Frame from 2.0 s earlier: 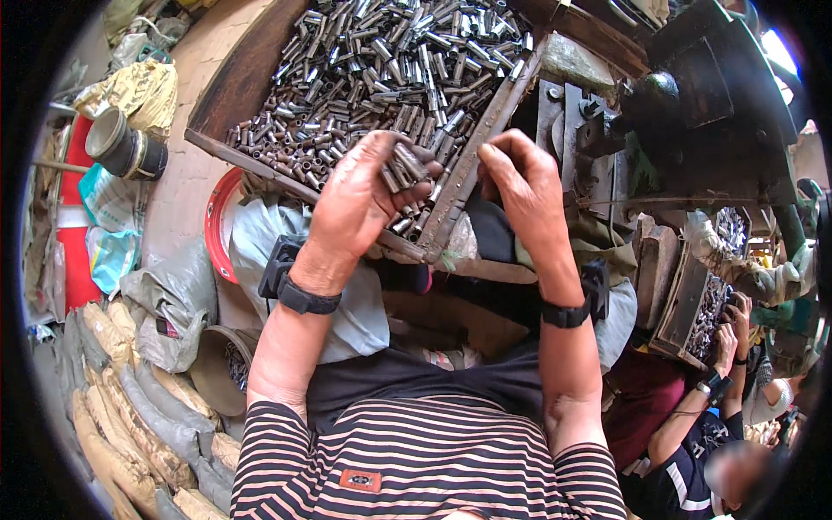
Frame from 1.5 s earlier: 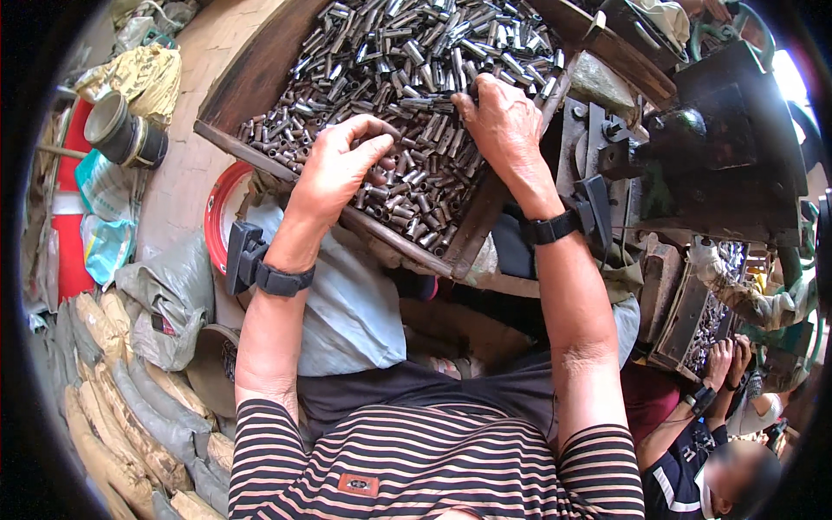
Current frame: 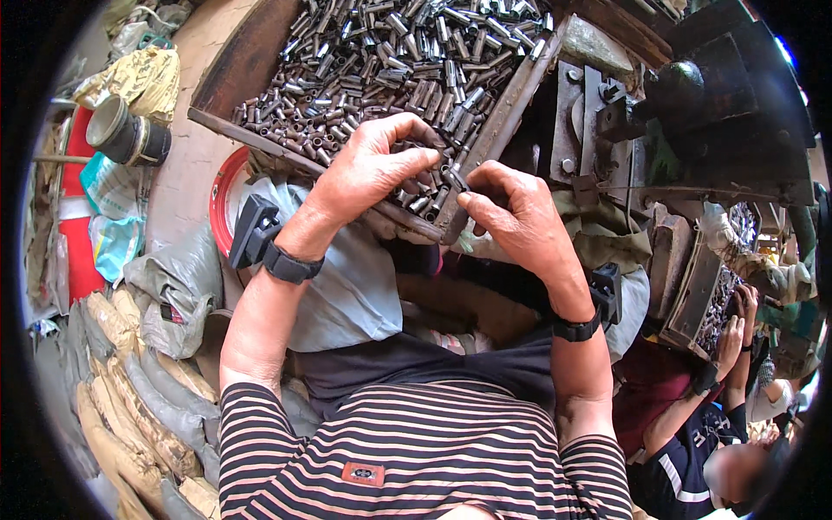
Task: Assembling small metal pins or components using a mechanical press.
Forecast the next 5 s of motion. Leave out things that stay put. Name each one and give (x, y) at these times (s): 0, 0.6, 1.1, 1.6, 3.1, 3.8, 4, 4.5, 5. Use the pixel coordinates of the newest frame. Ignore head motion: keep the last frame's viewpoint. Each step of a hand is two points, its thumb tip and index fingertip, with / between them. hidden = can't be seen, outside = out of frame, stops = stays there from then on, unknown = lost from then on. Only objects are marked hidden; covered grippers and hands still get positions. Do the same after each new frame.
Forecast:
cloth-wrapped press handwheel: (763, 276) (763, 276) (763, 276) (763, 276) (763, 276) (795, 284) (799, 280) (781, 281) (801, 285)
handful of metal sleeves: (419, 151) (451, 176) (530, 210) (568, 224) (590, 237) (580, 115) (572, 115) (590, 105) (566, 101)
handful of thin metal pins: (458, 182) (477, 177) (568, 213) (593, 232) (612, 252) hidden hidden hidden hidden
left hand: (435, 155)/(439, 152) (457, 169)/(464, 167) (535, 206)/(540, 196) (571, 222)/(572, 212) (594, 235)/(590, 228) (577, 106)/(576, 105) (580, 98)/(577, 100) (597, 103)/(585, 95) (576, 84)/(569, 87)
right hand: (467, 196)/(473, 189) (480, 196)/(482, 172) (591, 205)/(587, 208) (614, 235)/(607, 234) (621, 250)/(623, 246) (789, 262)/(792, 255) (788, 248)/(790, 247) (762, 245)/(761, 245) (789, 250)/(785, 245)

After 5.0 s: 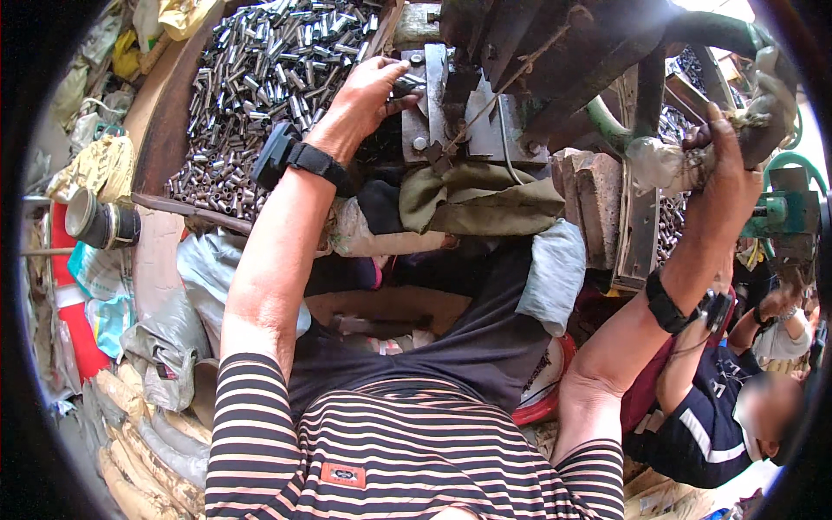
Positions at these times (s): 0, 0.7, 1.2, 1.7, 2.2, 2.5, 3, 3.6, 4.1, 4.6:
cloth-wrapped press handwheel: (746, 143) (741, 138) (744, 140) (743, 143) (729, 142) (756, 131) (756, 130) (700, 155) (717, 158) (692, 156)
handful of metal sleeves: (407, 84) (428, 82) (410, 93) (430, 85) (411, 77) (406, 75) (424, 81) hidden hidden hidden
left hand: (408, 65)/(408, 70) (434, 69)/(435, 83) (406, 70)/(402, 77) (438, 69)/(438, 80) (414, 67)/(407, 83) (399, 55)/(402, 61) (422, 63)/(422, 74) (434, 72)/(430, 81) (301, 119)/(289, 123) (267, 170)/(258, 161)
right hand: (715, 113)/(708, 112) (695, 114)/(698, 117) (701, 115)/(699, 115) (701, 114)/(702, 112) (684, 118)/(685, 119) (715, 106)/(710, 109) (712, 105)/(716, 104) (667, 124)/(674, 127) (708, 185)/(717, 178) (390, 123)/(402, 123)

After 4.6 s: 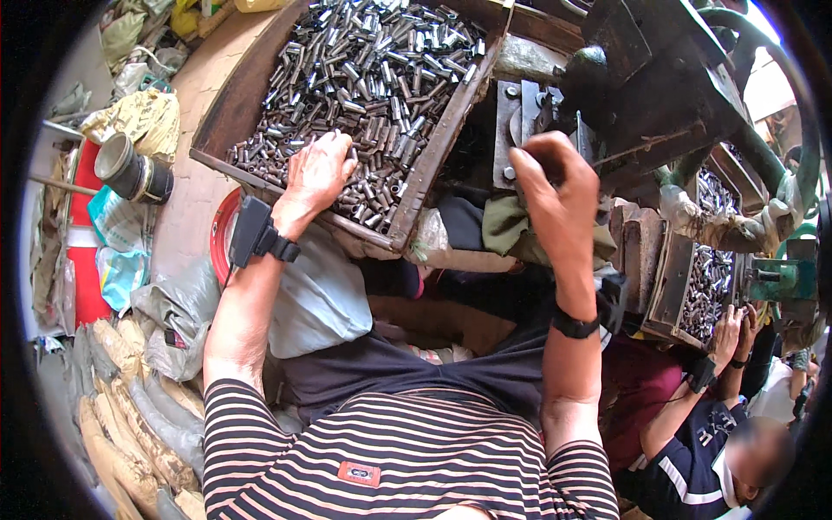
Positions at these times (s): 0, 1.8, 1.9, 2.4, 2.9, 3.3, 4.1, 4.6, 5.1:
handful of metal sleeves: hidden (403, 143) (410, 146) (407, 148) (413, 151) (417, 158) (440, 172) (350, 148) (329, 138)
small metal pin: hidden (436, 161) (445, 142) (432, 145) (435, 149) (441, 155) (454, 169) hidden hidden
left hand: (352, 161)/(343, 150) (392, 132)/(399, 130) (397, 136)/(404, 134) (399, 138)/(404, 139) (407, 141)/(407, 140) (416, 144)/(416, 146) (442, 165)/(440, 165) (327, 126)/(345, 129) (337, 136)/(342, 136)
right hand: (518, 154)/(525, 156) (445, 149)/(449, 148) (458, 132)/(461, 139) (450, 132)/(448, 152) (450, 139)/(454, 157) (459, 149)/(460, 163) (470, 160)/(466, 176) (414, 125)/(428, 123) (402, 117)/(402, 93)

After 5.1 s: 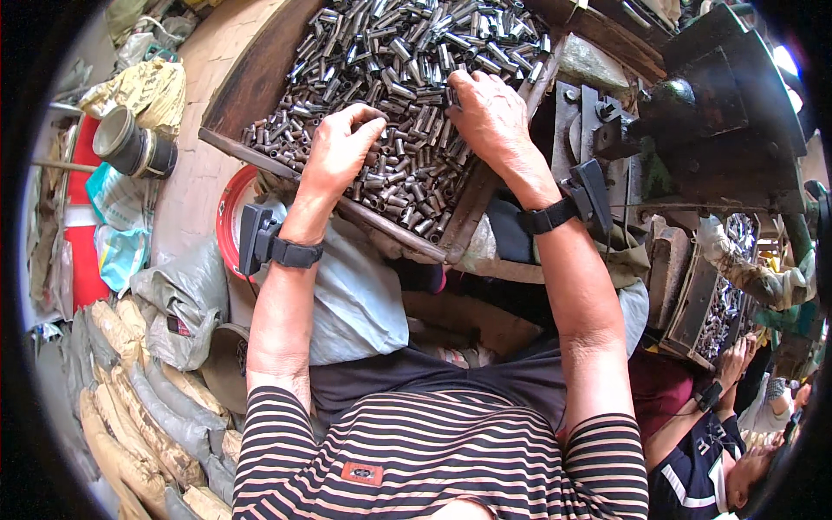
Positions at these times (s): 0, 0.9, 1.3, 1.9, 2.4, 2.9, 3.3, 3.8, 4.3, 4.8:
handful of metal sleeves: (370, 123) (399, 137) (413, 144) (430, 154) (420, 149) (386, 134) (349, 116) (420, 139) (473, 161) (492, 168)
handful of thin metal pins: hidden (495, 139) (486, 146) (491, 148) (501, 136) (477, 98) (459, 92) (479, 142) (505, 168) (522, 189)
left hand: (382, 123)/(385, 122) (410, 136)/(399, 128) (410, 135)/(412, 132) (421, 142)/(426, 141) (414, 140)/(419, 137) (375, 126)/(382, 126) (334, 110)/(339, 106) (405, 130)/(410, 127) (460, 147)/(463, 148) (478, 156)/(483, 151)
right hand: (454, 108)/(458, 82) (500, 138)/(507, 130) (499, 144)/(506, 140) (504, 139)/(507, 139) (519, 121)/(517, 128) (481, 102)/(494, 92) (461, 104)/(469, 88) (499, 141)/(493, 134) (526, 173)/(523, 164) (530, 183)/(528, 171)

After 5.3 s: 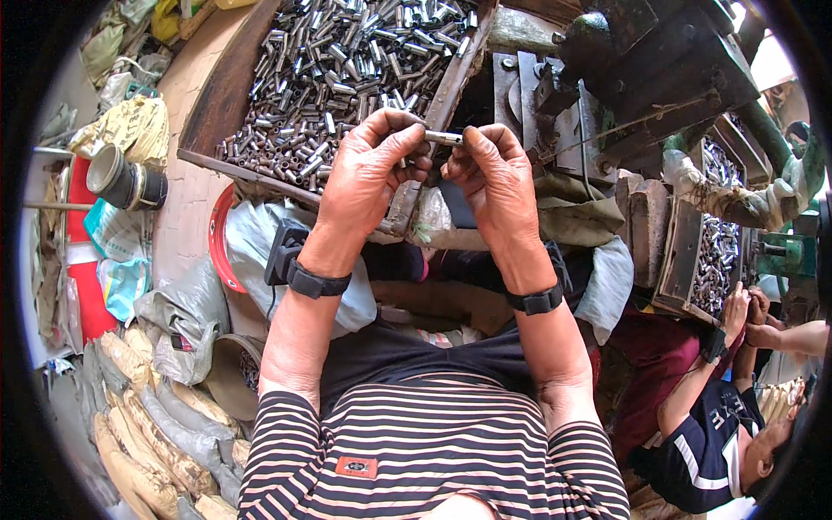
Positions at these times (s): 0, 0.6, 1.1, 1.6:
handful of metal sleeves: (430, 138) (445, 151) (485, 157) (532, 193)
handful of thin metal pins: (455, 140) (467, 155) (506, 168) (555, 212)
left hand: (413, 129)/(417, 126) (430, 147)/(435, 140) (480, 150)/(480, 150) (528, 184)/(528, 186)
right hand: (477, 132)/(473, 136) (488, 144)/(482, 150) (528, 160)/(521, 171) (576, 204)/(565, 213)

